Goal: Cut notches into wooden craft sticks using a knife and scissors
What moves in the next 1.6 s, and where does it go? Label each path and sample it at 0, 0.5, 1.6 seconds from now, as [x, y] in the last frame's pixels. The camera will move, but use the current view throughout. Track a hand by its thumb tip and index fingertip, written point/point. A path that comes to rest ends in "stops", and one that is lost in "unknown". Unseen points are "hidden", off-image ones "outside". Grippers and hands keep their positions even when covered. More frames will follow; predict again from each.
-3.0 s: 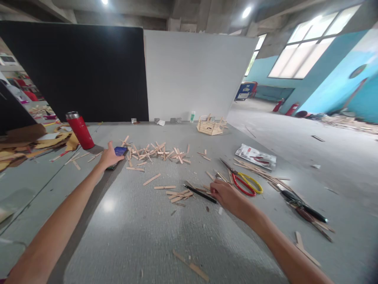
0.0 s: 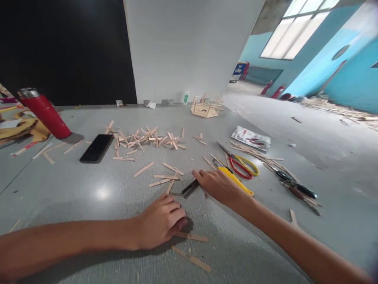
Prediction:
slim black craft knife: [191, 188] [212, 191] [207, 215]
wooden craft stick: [191, 237] [187, 216] hidden
left hand: [186, 224]/[182, 225] [181, 215]/[180, 219] [156, 181]/[152, 172]
right hand: [203, 178]/[196, 180] [201, 175]/[198, 175] [190, 201]/[175, 196]

